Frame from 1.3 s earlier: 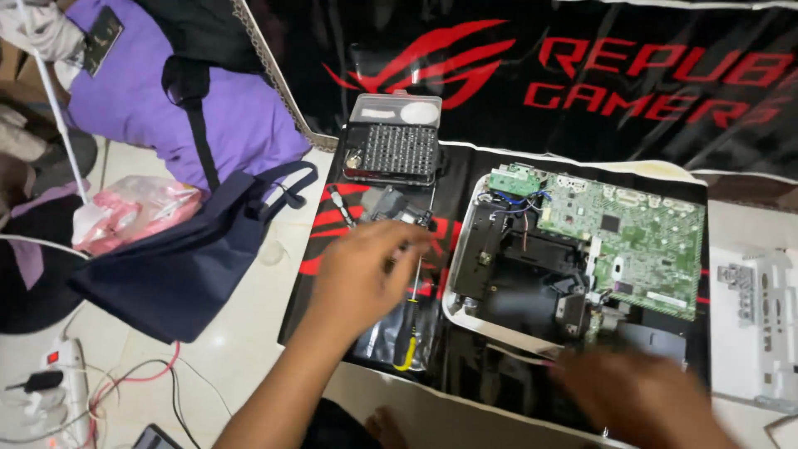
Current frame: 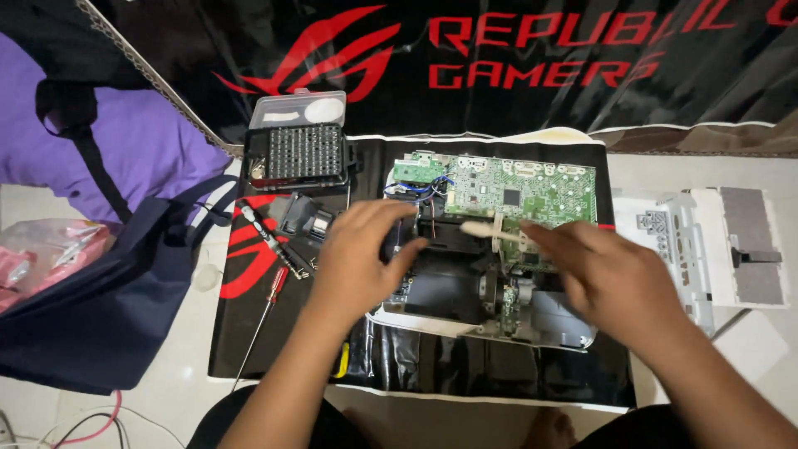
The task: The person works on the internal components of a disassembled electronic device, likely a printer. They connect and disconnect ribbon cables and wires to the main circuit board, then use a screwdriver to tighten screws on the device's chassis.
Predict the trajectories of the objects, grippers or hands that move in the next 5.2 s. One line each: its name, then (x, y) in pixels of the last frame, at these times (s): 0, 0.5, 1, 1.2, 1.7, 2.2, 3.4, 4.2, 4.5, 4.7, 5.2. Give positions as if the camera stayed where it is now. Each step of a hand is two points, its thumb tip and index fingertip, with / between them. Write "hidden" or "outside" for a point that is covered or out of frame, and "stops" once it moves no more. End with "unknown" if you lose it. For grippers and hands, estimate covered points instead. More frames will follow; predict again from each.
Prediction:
white and pink toothbrush: (517, 238) (528, 211) (575, 213) (573, 233) (582, 245) (596, 207) (455, 344) (458, 354) stops
long yellow and black screwdriver: (345, 299) (345, 299) (345, 299) (345, 299) (345, 299) (345, 299) (344, 279) (364, 282) (431, 264) (339, 258) (364, 267)
left hand: (421, 241)/(413, 209) (468, 252)/(456, 209) (480, 250)/(482, 216) (481, 250)/(482, 213) (480, 254)/(482, 211) (479, 254)/(480, 211) (339, 314)/(333, 298) (352, 340)/(349, 300) (407, 351)/(397, 315) (339, 313)/(329, 280) (352, 311)/(349, 281)
right hand: (585, 269)/(529, 232) (578, 225)/(535, 209) (616, 231)/(585, 218) (600, 242)/(589, 243) (610, 250)/(588, 254) (628, 223)/(607, 208) (515, 421)/(456, 350) (472, 369)/(445, 330) (470, 357)/(472, 306) (467, 363)/(449, 322) (507, 245)/(494, 181)

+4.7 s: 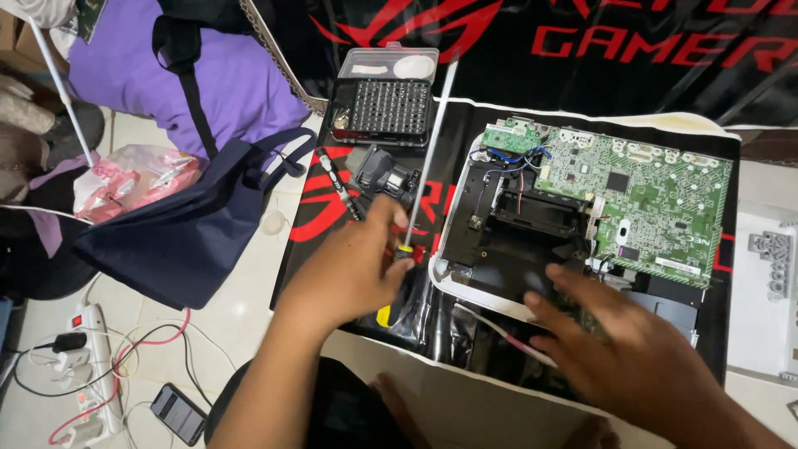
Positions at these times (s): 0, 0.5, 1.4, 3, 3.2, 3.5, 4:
long yellow and black screwdriver: (413, 218) (431, 235) (433, 246) (433, 246) (433, 246) hidden hidden
red-handled screwdriver: (328, 265) (328, 265) (349, 239) hidden hidden hidden (765, 338)
left hand: (411, 271)/(406, 236) (418, 274)/(419, 244) (348, 246)/(334, 223) outside outside outside outside/(466, 404)
right hand: (537, 351)/(535, 300) (609, 232)/(607, 158) (604, 250)/(605, 171) unknown

